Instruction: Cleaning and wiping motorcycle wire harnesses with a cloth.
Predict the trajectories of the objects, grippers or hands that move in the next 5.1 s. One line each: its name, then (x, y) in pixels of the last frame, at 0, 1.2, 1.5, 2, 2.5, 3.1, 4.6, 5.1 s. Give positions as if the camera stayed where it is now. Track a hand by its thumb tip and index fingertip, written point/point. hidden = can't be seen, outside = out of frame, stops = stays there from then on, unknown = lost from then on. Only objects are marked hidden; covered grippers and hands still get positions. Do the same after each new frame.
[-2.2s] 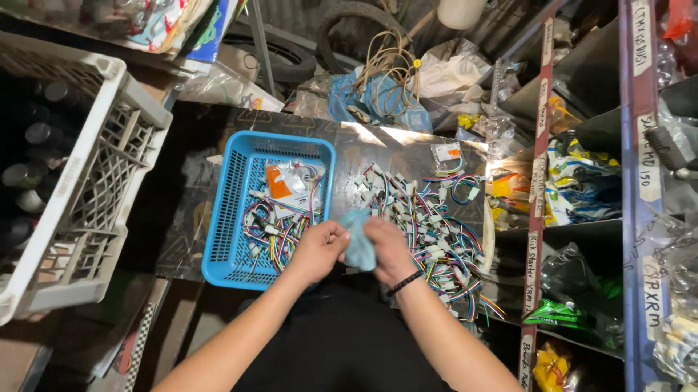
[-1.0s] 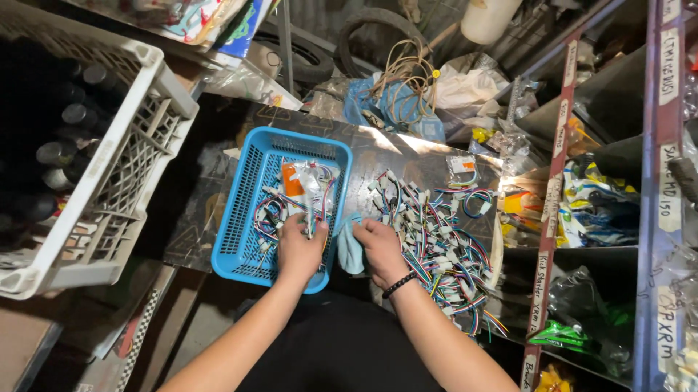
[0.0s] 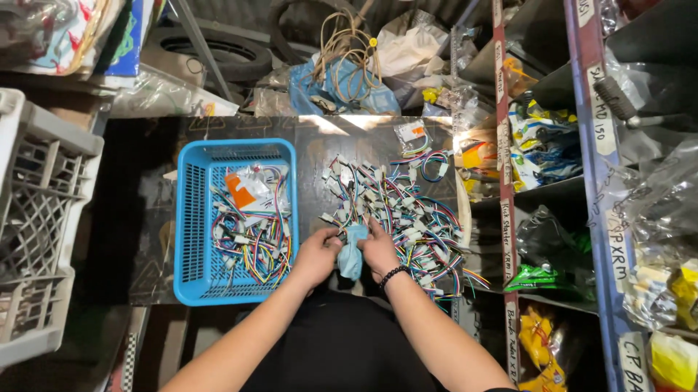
light blue cloth: (352, 252) (341, 253) (321, 226) (309, 231) (312, 243) (311, 244) (319, 210) (311, 211)
multicolored wire harness with white connector: (336, 231) (322, 211) (290, 217) (296, 230) (297, 244) (298, 247) (306, 225) (303, 220)
left hand: (340, 245)/(339, 236) (318, 205)/(327, 207) (289, 217)/(291, 207) (311, 230)/(312, 229) (323, 248)/(323, 244) (314, 244)/(317, 244) (307, 233)/(314, 231) (309, 230)/(318, 226)
right hand: (356, 246)/(374, 218) (345, 243)/(335, 213) (330, 210)/(335, 200) (307, 206)/(304, 204) (308, 209)/(305, 221) (314, 213)/(309, 220) (328, 201)/(315, 204) (330, 191)/(310, 209)

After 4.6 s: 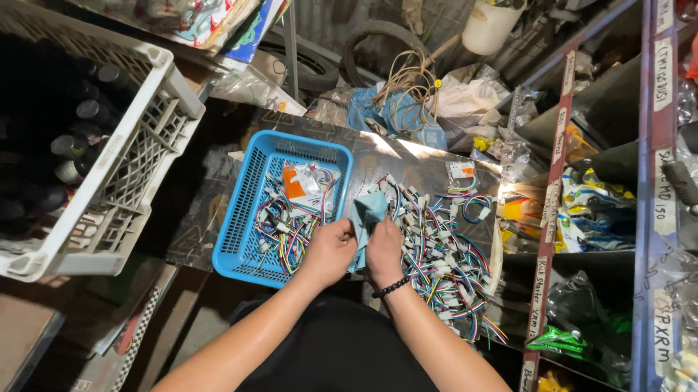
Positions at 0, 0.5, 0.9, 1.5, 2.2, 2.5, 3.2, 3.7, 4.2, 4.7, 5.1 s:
light blue cloth: (366, 223) (361, 222) (371, 223) (366, 218) (371, 209) (357, 215) (371, 200) (374, 218) (372, 220) (372, 225) (374, 215)
multicolored wire harness with white connector: (352, 234) (352, 230) (362, 228) (359, 228) (355, 219) (345, 223) (356, 214) (355, 216) (358, 216) (356, 218) (365, 214)
left hand: (353, 241)/(359, 242) (355, 239)/(362, 238) (368, 237)/(370, 242) (356, 225)/(365, 242) (347, 216)/(360, 227) (345, 222)/(355, 219) (353, 219)/(361, 218) (350, 223)/(360, 225) (352, 222)/(358, 224) (349, 220)/(358, 225) (358, 223)/(360, 248)
right hand: (378, 217)/(364, 217) (385, 208)/(360, 220) (393, 194)/(363, 210) (387, 198)/(372, 217) (399, 195)/(379, 206) (368, 206)/(363, 209) (379, 205)/(383, 206) (382, 208)/(378, 203) (375, 216)/(373, 211) (381, 207)/(376, 206) (378, 208)/(373, 212)

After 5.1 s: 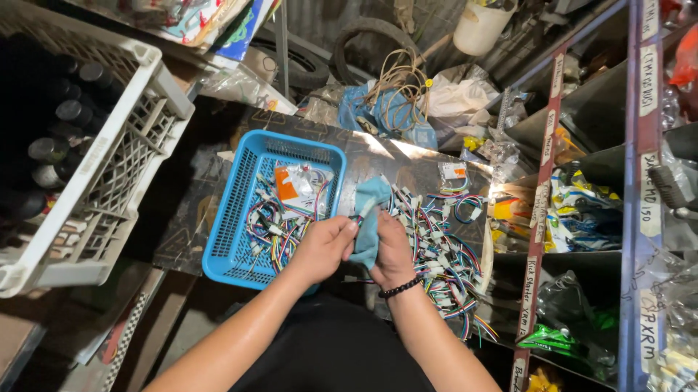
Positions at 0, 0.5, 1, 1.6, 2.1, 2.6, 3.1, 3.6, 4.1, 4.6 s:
light blue cloth: (369, 220) (380, 216) (374, 220) (351, 234) (347, 234) (371, 244) (404, 254) (400, 243) (397, 236) (396, 233)
multicolored wire harness with white connector: (359, 218) (365, 219) (358, 222) (335, 225) (319, 213) stops
left hand: (353, 228)/(355, 253) (353, 229)/(360, 238) (354, 229)/(361, 243) (338, 235)/(341, 238) (329, 235)/(313, 223) (359, 242)/(358, 232) (398, 253)/(396, 243) (395, 242)/(390, 230) (391, 239)/(388, 226) (386, 235)/(381, 221)
right hand: (373, 212)/(368, 216) (393, 197)/(382, 206) (378, 201)/(369, 210) (353, 220)/(352, 229) (351, 219)/(350, 230) (377, 231)/(373, 240) (409, 242)/(403, 246) (404, 232)/(400, 232) (399, 228)/(395, 225) (397, 222)/(395, 223)

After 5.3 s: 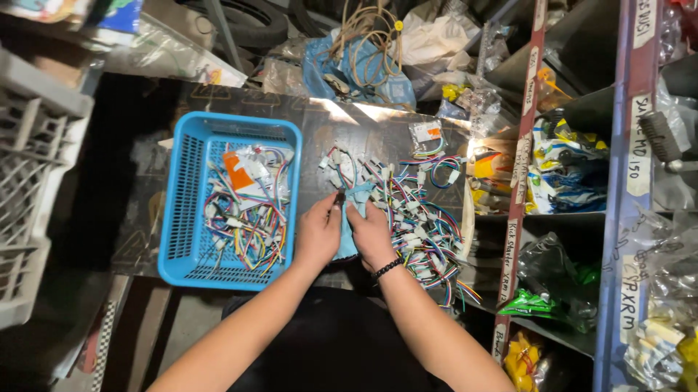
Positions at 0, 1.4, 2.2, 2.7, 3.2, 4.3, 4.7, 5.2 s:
light blue cloth: (353, 218) (308, 202) (312, 231) (307, 227) (310, 219) (303, 242) (317, 247) (314, 235)
wire harness with black connector: (337, 205) (297, 207) (300, 231) (303, 231) (298, 222) (294, 222) (303, 222) (304, 226)
left hand: (336, 208)/(341, 195) (298, 212)/(308, 223) (295, 248)/(305, 250) (293, 245)/(304, 238) (291, 235)/(301, 235) (288, 232)/(297, 229) (294, 234)/(302, 233) (297, 236)/(301, 238)
right hand: (350, 201)/(345, 202) (340, 180)/(308, 191) (340, 194)/(324, 205) (313, 217)/(308, 211) (326, 201)/(314, 204) (321, 218)/(311, 216) (326, 222)/(320, 221) (315, 227)/(311, 227)

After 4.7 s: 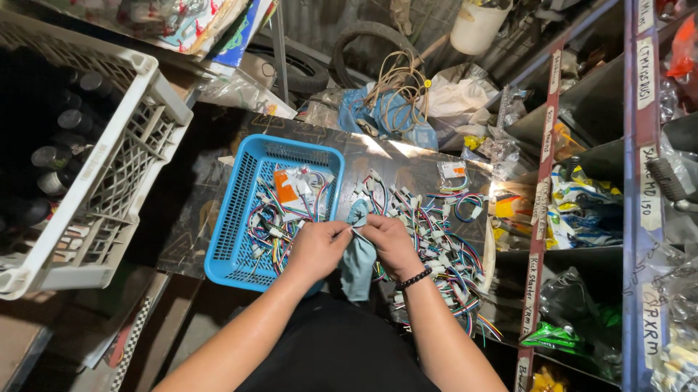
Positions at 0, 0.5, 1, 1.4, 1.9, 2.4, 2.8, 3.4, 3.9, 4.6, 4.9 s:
light blue cloth: (358, 254) (358, 241) (355, 254) (357, 242) (361, 239) (358, 249) (356, 250) (362, 235) (347, 236) (329, 254) (336, 262)
wire harness with black connector: (351, 228) (350, 231) (350, 228) (350, 223) (356, 229) (347, 215) (360, 224) (355, 230) (344, 226) (315, 206) (303, 209)
left hand: (347, 234)/(352, 235) (346, 238)/(347, 242) (343, 229)/(348, 234) (343, 231)/(349, 232) (348, 237)/(352, 234) (338, 226)/(340, 224) (351, 237)/(353, 240) (348, 239)/(349, 243) (333, 238)/(336, 242) (309, 235)/(304, 230) (312, 233)/(306, 221)
right hand: (368, 232)/(364, 230) (360, 233)/(356, 234) (377, 225)/(367, 225) (367, 224)/(363, 220) (363, 223)/(358, 216) (363, 216)/(362, 227) (366, 213)/(365, 222) (367, 214)/(364, 220) (346, 214)/(347, 220) (317, 220)/(314, 222) (322, 227)/(320, 234)

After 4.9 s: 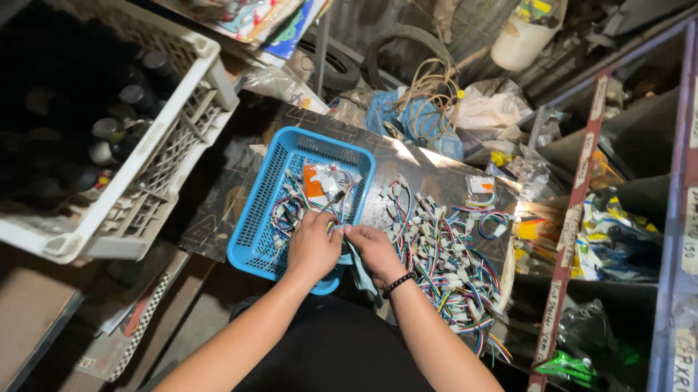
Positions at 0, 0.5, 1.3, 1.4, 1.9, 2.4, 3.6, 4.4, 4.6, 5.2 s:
light blue cloth: (359, 265) (399, 281) (437, 284) (438, 285) (442, 284) (439, 275) (410, 236) (405, 252) (408, 253) (414, 248)
multicolored wire harness with white connector: hidden hidden (447, 235) (447, 235) (441, 236) (430, 223) (392, 229) (396, 237) (399, 248) (400, 243)
left hand: (340, 233)/(334, 221) (399, 252)/(395, 241) (440, 258)/(438, 251) (439, 257)/(439, 253) (438, 254)/(439, 247) (431, 238)/(429, 234) (387, 240)/(393, 244) (388, 248)/(393, 258) (395, 259)/(401, 263) (397, 257)/(399, 263)
right hand: (349, 229)/(345, 235) (404, 247)/(402, 246) (442, 254)/(449, 247) (441, 256)/(446, 245) (440, 255)/(436, 245) (436, 245)/(432, 238) (425, 221)/(424, 213) (428, 223)/(418, 226) (428, 221)/(418, 230) (418, 217)/(410, 225)

